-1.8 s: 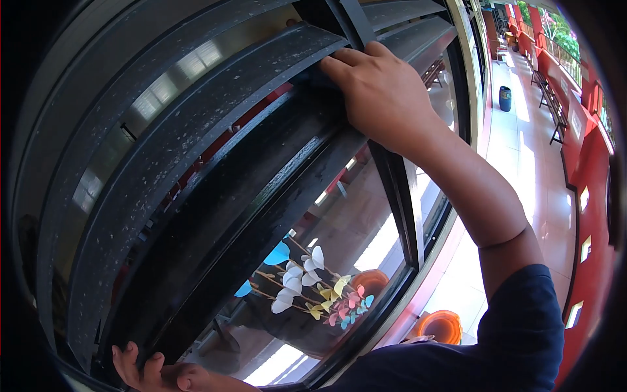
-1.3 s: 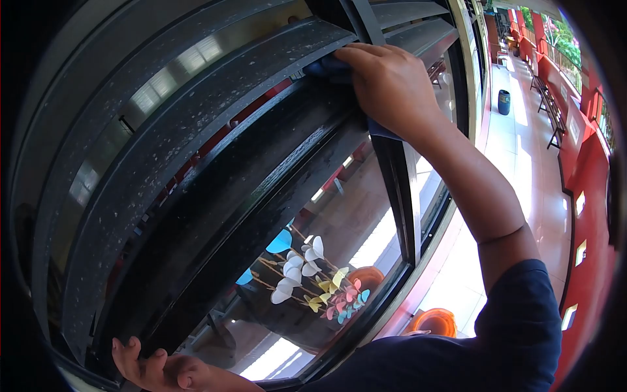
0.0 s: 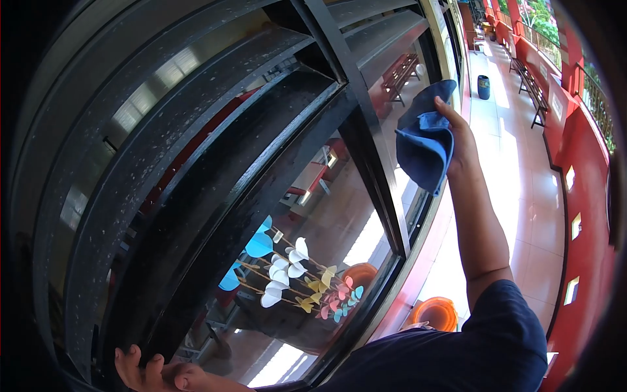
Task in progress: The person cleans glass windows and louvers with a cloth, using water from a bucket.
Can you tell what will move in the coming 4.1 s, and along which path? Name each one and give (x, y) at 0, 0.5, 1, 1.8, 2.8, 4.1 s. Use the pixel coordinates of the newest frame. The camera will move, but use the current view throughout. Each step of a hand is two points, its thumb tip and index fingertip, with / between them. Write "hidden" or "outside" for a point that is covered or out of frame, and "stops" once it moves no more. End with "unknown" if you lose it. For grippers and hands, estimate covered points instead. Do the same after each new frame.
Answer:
blue cleaning cloth: (426, 137) (456, 125) (351, 29) (358, 36) (404, 127) (353, 116)
left hand: (175, 383)/(150, 353) (173, 382)/(151, 356) (169, 376)/(153, 358) (169, 386)/(153, 367) outside/(152, 370) (173, 376)/(157, 360)
right hand: (437, 100)/(425, 106) (486, 88)/(482, 85) (342, 74)/(311, 63) (332, 71)/(313, 58) (351, 87)/(339, 78) (328, 84)/(313, 67)

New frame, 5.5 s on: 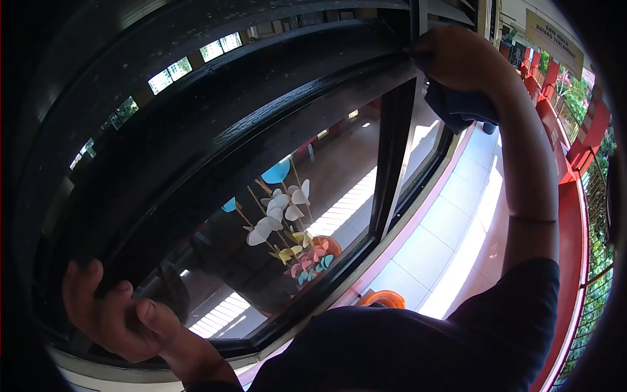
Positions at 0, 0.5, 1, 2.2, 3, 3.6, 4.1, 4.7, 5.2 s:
blue cleaning cloth: (453, 103) (421, 58) (189, 115) (61, 341) hidden hidden hidden hidden (97, 367)
left hand: (134, 309)/(114, 285) (170, 290)/(136, 272) (171, 374)/(146, 351) (121, 367)/(117, 374) (121, 366)/(119, 374) (122, 367)/(120, 376) (121, 368)/(120, 377) (119, 368)/(120, 377) (122, 365)/(120, 372)
right hand: (431, 58)/(417, 49) (423, 50)/(423, 33) (184, 123)/(184, 98) unknown

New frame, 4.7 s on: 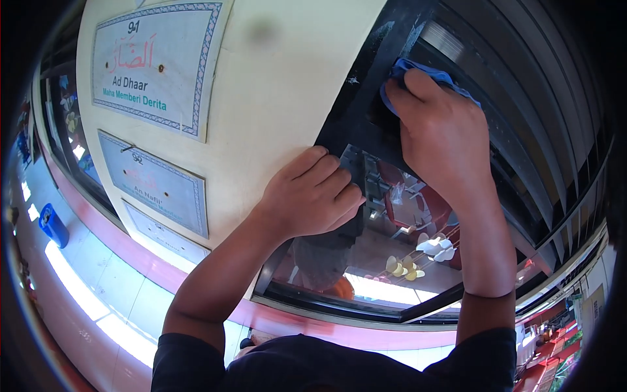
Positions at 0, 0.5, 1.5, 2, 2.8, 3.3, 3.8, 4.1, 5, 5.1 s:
blue cleaning cloth: (426, 76) (440, 193) (427, 203) (427, 197) (445, 261) (409, 272) (388, 153) (373, 169) (395, 155) (433, 141)
left hand: (354, 193)/(340, 196) (356, 197)/(344, 194) (356, 194)/(343, 194) (351, 191)/(339, 191) (397, 269)/(393, 242) (407, 256)/(402, 237) (385, 129)/(407, 114) (379, 132)/(389, 121) (407, 129)/(410, 108) (438, 137)/(438, 120)
right hand: (411, 115)/(402, 97) (410, 134)/(390, 116) (402, 141)/(387, 126) (402, 130)/(394, 122) (447, 269)/(455, 254) (437, 290)/(454, 269) (485, 217)/(496, 207) (482, 215)/(492, 206) (486, 221)/(496, 212) (486, 221)/(496, 213)

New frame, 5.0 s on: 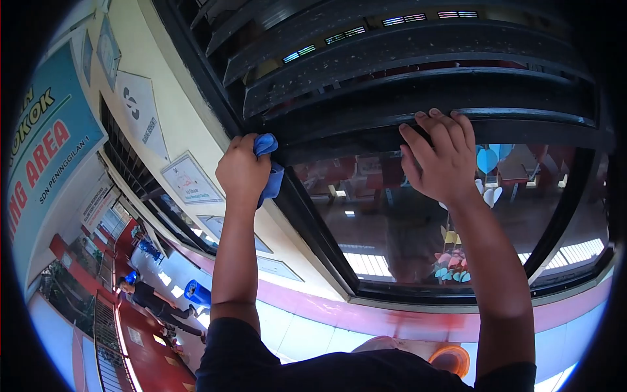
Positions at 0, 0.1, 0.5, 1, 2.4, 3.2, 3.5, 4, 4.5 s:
blue cleaning cloth: (269, 165) (282, 138) (337, 169) (431, 257) (493, 299) (448, 283) (433, 288) (454, 319) (431, 363)
left hand: (261, 149)/(257, 136) (279, 135)/(276, 123) (380, 182)/(359, 157) (419, 219)/(415, 206) (412, 299)/(441, 276) (427, 257)/(439, 246) (429, 257)/(439, 254) (448, 301)/(452, 297) (430, 347)/(423, 345)
right hand: (410, 147)/(406, 129) (410, 147)/(406, 130) (408, 197)/(414, 169) (461, 273)/(464, 269) (489, 271)/(506, 254) (474, 285)/(496, 277) (469, 310)/(472, 294) (469, 347)/(466, 344) (436, 375)/(440, 378)

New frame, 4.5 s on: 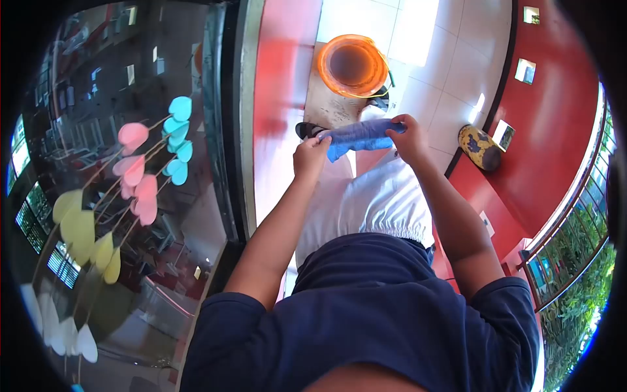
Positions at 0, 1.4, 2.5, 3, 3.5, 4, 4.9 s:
blue cleaning cloth: (361, 136) (345, 71) (349, 63) (346, 70) stops
left hand: (328, 138)/(323, 146) (342, 86)/(341, 88) (341, 85)/(341, 83) (337, 78)/(342, 83) (344, 82)/(343, 77) (340, 83)/(328, 72) (341, 68)/(350, 71)
right hand: (388, 131)/(394, 122) (354, 71)/(349, 67) (347, 73)/(348, 72) (353, 79)/(350, 75) (358, 71)/(362, 70) (357, 60)/(355, 60) (363, 55)/(344, 61)

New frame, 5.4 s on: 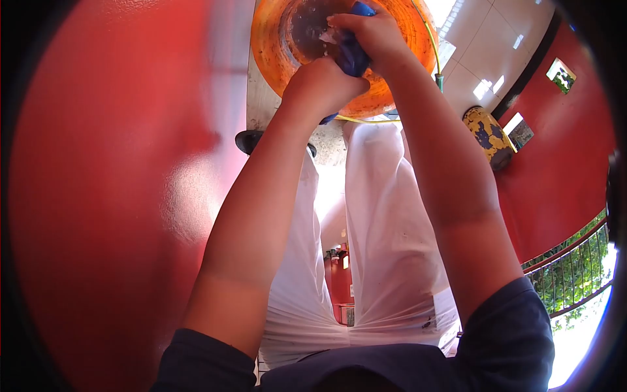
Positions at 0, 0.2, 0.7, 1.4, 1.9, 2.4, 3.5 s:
blue cleaning cloth: (353, 54) (355, 42) (395, 93) outside hidden hidden hidden
left hand: (364, 86)/(348, 79) (354, 69)/(344, 62) (353, 62)/(341, 60) outside unknown
right hand: (336, 18)/(339, 15) (345, 13)/(350, 10) (352, 25)/(362, 20) unknown

